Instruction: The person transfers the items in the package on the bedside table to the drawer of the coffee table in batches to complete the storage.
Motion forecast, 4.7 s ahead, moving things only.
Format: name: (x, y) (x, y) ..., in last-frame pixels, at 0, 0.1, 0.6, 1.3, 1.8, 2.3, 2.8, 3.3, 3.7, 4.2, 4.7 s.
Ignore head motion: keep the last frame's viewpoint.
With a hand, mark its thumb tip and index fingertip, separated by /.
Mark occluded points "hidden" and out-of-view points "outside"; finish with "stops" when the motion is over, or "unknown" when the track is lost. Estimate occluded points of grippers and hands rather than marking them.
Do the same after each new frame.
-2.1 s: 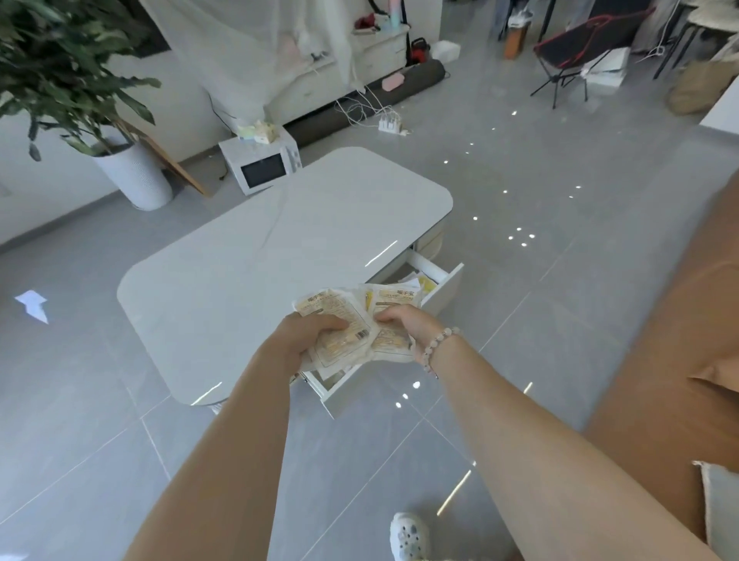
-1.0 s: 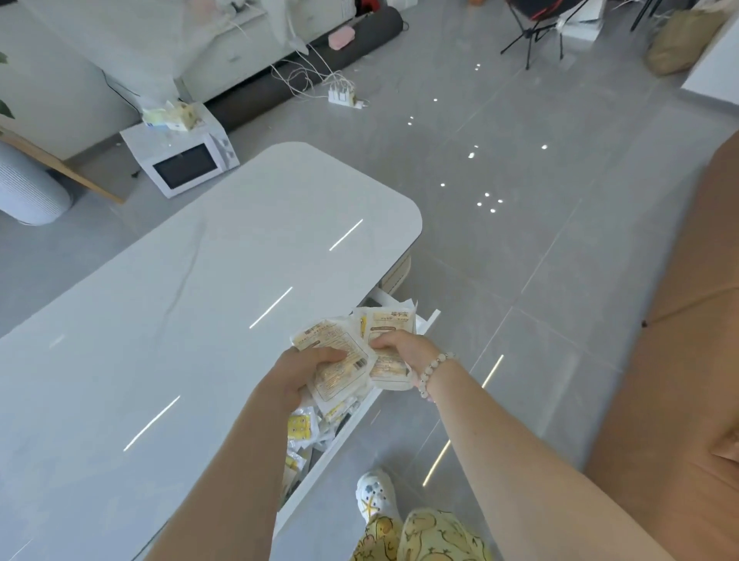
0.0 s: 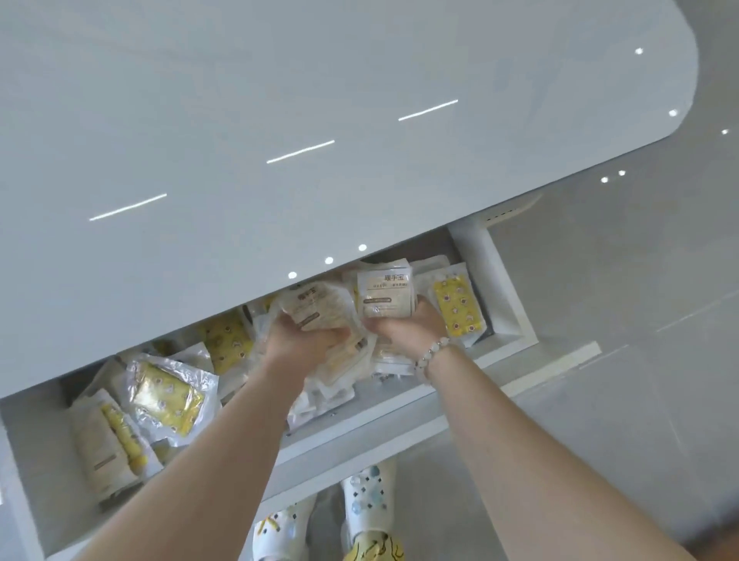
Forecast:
bunch of beige printed packets: (327, 327) (330, 322) (336, 313) hidden hidden hidden hidden hidden hidden hidden hidden
bunch of beige packets with brown labels: (387, 298) (385, 294) (389, 283) hidden hidden hidden hidden hidden hidden hidden hidden
left hand: (348, 327)/(325, 312) (350, 317)/(318, 305) (343, 297)/(279, 294) unknown
right hand: (357, 319)/(379, 307) (361, 314)/(384, 300) (370, 290)/(420, 273) unknown

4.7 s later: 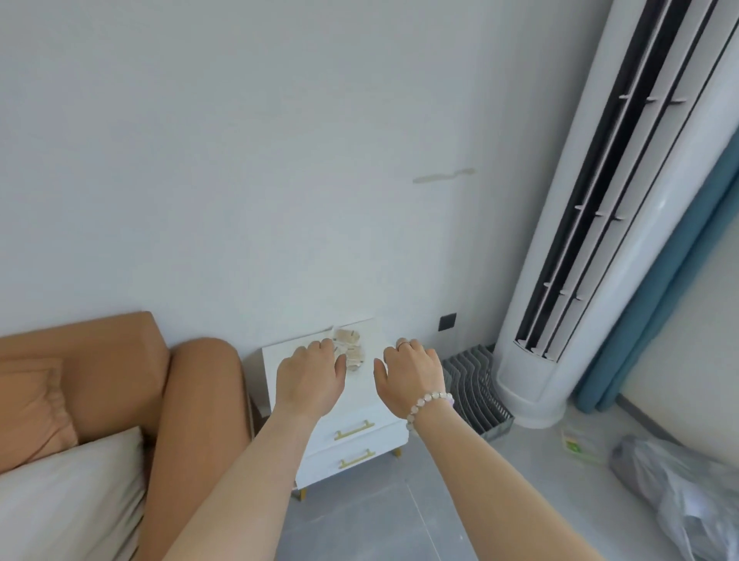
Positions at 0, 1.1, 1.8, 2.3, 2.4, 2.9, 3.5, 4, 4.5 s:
stack of beige packets with white edges: (330, 354) (330, 354) (330, 354) (330, 354) (329, 353) (331, 354) (322, 360) (322, 368) (314, 368)
left hand: (341, 349)/(327, 347) (315, 275)/(306, 280) (307, 325)/(300, 330) (333, 350)/(308, 343) (336, 351)/(307, 345) (336, 353)/(316, 347) (328, 360)/(306, 348) (329, 365)/(329, 351) (322, 356)/(310, 357)
right hand: (378, 354)/(389, 364) (343, 273)/(349, 282) (355, 323)/(358, 329) (345, 374)/(354, 343) (345, 374)/(353, 345) (358, 381)/(358, 361) (358, 372)/(355, 357) (354, 367)/(351, 349) (359, 359)/(357, 355)

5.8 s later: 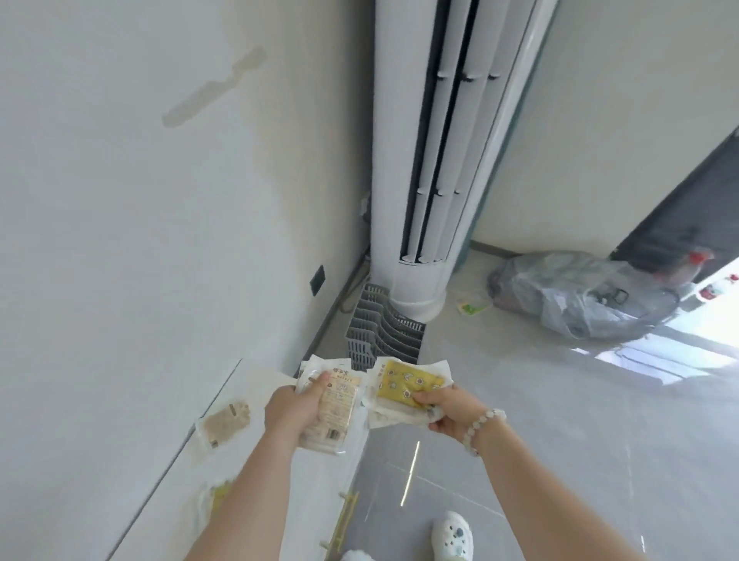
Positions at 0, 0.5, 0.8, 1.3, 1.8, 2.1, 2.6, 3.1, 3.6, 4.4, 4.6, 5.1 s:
stack of beige packets with white edges: (330, 406) (503, 392) (650, 422) outside outside outside outside hidden hidden hidden hidden outside
bunch of yellow and beige packets: (408, 390) (608, 420) outside outside outside outside hidden hidden hidden hidden hidden outside
left hand: (324, 368)/(316, 401) (516, 358)/(490, 378) (683, 393)/(638, 403) outside outside outside outside unknown
right hand: (409, 397)/(413, 391) (603, 430)/(611, 421) outside outside outside outside outside unknown

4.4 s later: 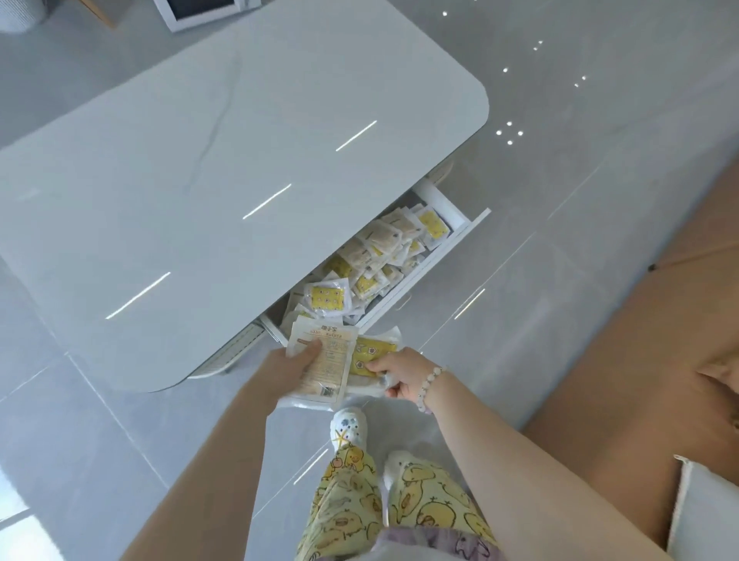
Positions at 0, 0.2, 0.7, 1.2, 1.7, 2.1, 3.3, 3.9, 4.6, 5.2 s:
stack of beige packets with white edges: (321, 363) (331, 359) (313, 313) (312, 324) (311, 328) (311, 328) hidden hidden hidden hidden
bunch of yellow and beige packets: (374, 360) (375, 363) (337, 295) (339, 311) (340, 311) (340, 311) hidden hidden hidden hidden
left hand: (322, 341)/(319, 360) (330, 342)/(327, 354) (312, 305)/(305, 313) (322, 328)/(297, 335) (297, 318)/(285, 301) (24, 279)/(42, 292) unknown
right hand: (364, 369)/(365, 372) (368, 371)/(368, 376) (337, 306)/(331, 303) (341, 313)/(349, 297) (340, 286)/(342, 273) (158, 200)/(177, 204) unknown

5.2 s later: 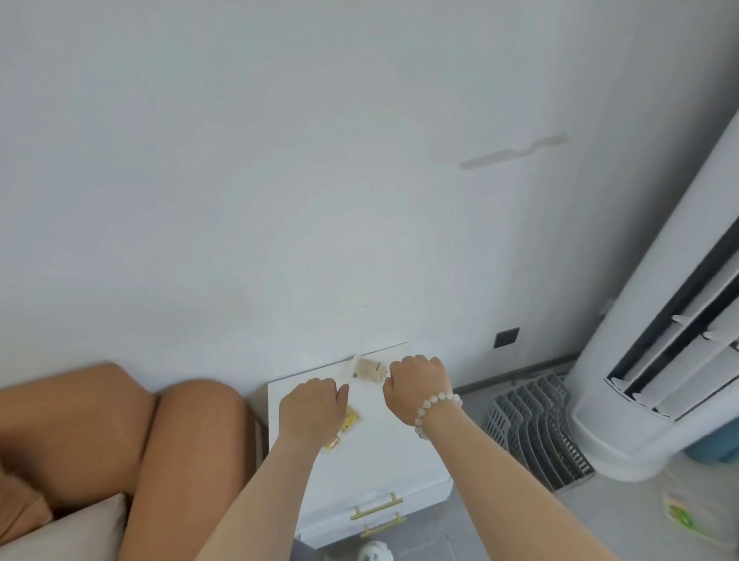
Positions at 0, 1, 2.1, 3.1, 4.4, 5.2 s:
bunch of yellow cartoon packets: (344, 425) (344, 425) (336, 414) (344, 440) (355, 425) (514, 378)
stack of yellow cartoon packets with a beige packet: hidden (334, 402) (361, 385) (366, 408) (413, 404) (578, 429)
left hand: (341, 378)/(331, 399) (309, 425)/(300, 430) (339, 413)/(316, 408) (346, 437)/(337, 438) (363, 420)/(355, 421) (527, 382)/(522, 376)
right hand: (390, 369)/(397, 374) (345, 404)/(357, 392) (354, 398)/(377, 357) (358, 418)/(373, 410) (396, 403)/(409, 405) (560, 410)/(573, 419)

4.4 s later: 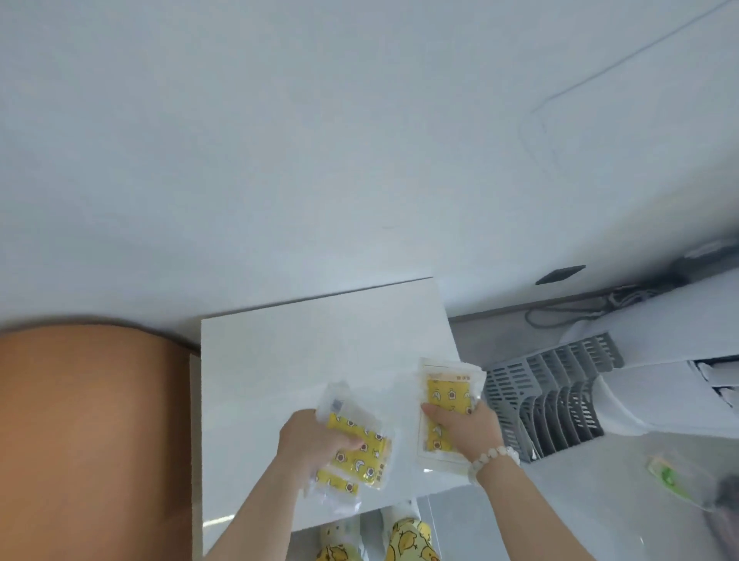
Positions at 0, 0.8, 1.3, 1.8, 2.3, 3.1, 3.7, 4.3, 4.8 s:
bunch of yellow cartoon packets: (350, 453) outside hidden hidden hidden hidden hidden hidden hidden
stack of yellow cartoon packets with a beige packet: (449, 413) outside hidden hidden hidden hidden hidden hidden hidden
left hand: (365, 445)/(348, 436) outside unknown
right hand: (421, 408)/(439, 406) outside unknown

